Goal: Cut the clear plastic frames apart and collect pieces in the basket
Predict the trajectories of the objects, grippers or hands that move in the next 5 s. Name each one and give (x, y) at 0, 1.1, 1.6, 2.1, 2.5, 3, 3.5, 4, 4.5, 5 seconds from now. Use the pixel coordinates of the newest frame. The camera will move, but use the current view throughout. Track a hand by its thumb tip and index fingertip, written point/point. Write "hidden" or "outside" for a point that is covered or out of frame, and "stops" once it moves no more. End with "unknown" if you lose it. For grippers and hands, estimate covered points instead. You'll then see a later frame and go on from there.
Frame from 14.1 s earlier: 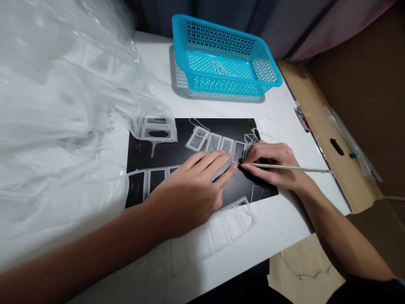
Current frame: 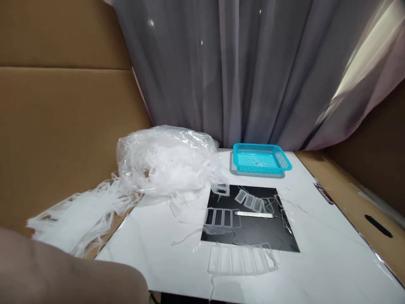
white craft knife: (254, 215) (254, 215) (254, 215) (254, 215) (248, 209) (270, 195) (281, 182) (286, 183) (289, 184) (290, 181)

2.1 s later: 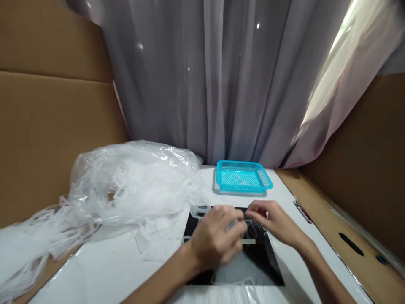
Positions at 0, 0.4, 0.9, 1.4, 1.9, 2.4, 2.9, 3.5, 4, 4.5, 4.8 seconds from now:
white craft knife: (244, 241) (233, 241) (257, 224) (268, 208) (273, 209) (275, 210) (277, 207) (269, 215) (269, 218) (275, 227) (278, 239)
curved strip of clear plastic frames: (237, 229) (237, 229) (246, 228) (246, 228) (248, 229) (248, 229) (248, 228) (249, 228) (248, 231) (250, 233) (251, 234)
right hand: (248, 216)/(249, 216) (243, 241)/(245, 240) (262, 224)/(262, 219) (263, 209)/(265, 211) (265, 207)/(268, 211) (269, 209)/(267, 210) (273, 205)/(266, 214) (254, 222)/(256, 226) (253, 224)/(254, 226) (253, 231)/(253, 230) (253, 234)/(254, 238)

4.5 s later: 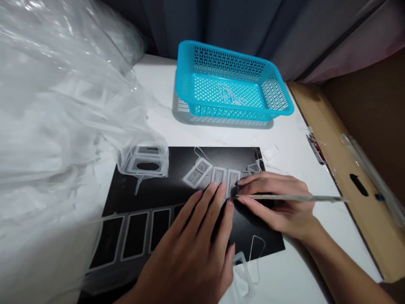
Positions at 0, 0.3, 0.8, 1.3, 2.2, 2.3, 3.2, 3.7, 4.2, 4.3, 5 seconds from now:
white craft knife: (290, 198) (299, 225) (295, 270) (290, 256) (285, 227) (284, 232) (301, 171) (304, 90) (296, 211) (287, 216) (284, 215)
curved strip of clear plastic frames: (227, 179) (227, 180) (227, 181) (226, 180) (226, 179) (227, 179) (225, 181) (220, 184) (221, 181) stops
cut clear plastic piece: hidden hidden hidden hidden hidden hidden (244, 158) (254, 78) hidden hidden hidden
right hand: (241, 198)/(243, 201) (242, 205)/(246, 218) (247, 215)/(251, 232) (247, 208)/(245, 224) (246, 199)/(247, 206) (246, 199)/(246, 205) (261, 151)/(269, 158) (261, 80)/(271, 89) (244, 190)/(248, 194) (238, 204)/(241, 208) (240, 204)/(242, 211)

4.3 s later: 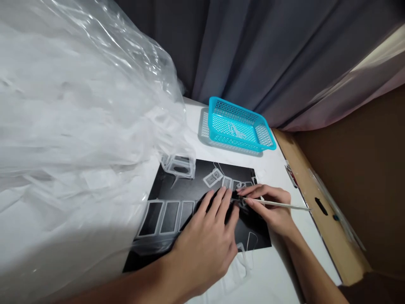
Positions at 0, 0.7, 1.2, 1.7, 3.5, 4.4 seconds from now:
white craft knife: (275, 203) (273, 207) (274, 204) (288, 184) (293, 141) (272, 193)
left hand: (238, 234)/(238, 203) (238, 233)/(237, 200) (238, 234)/(237, 201) (235, 226)/(235, 201) (228, 221)/(230, 200) (238, 228)/(239, 201)
right hand: (245, 198)/(246, 201) (244, 202)/(246, 205) (243, 201)/(246, 203) (263, 171)/(262, 177) (267, 125)/(275, 127) (255, 181)/(263, 180)

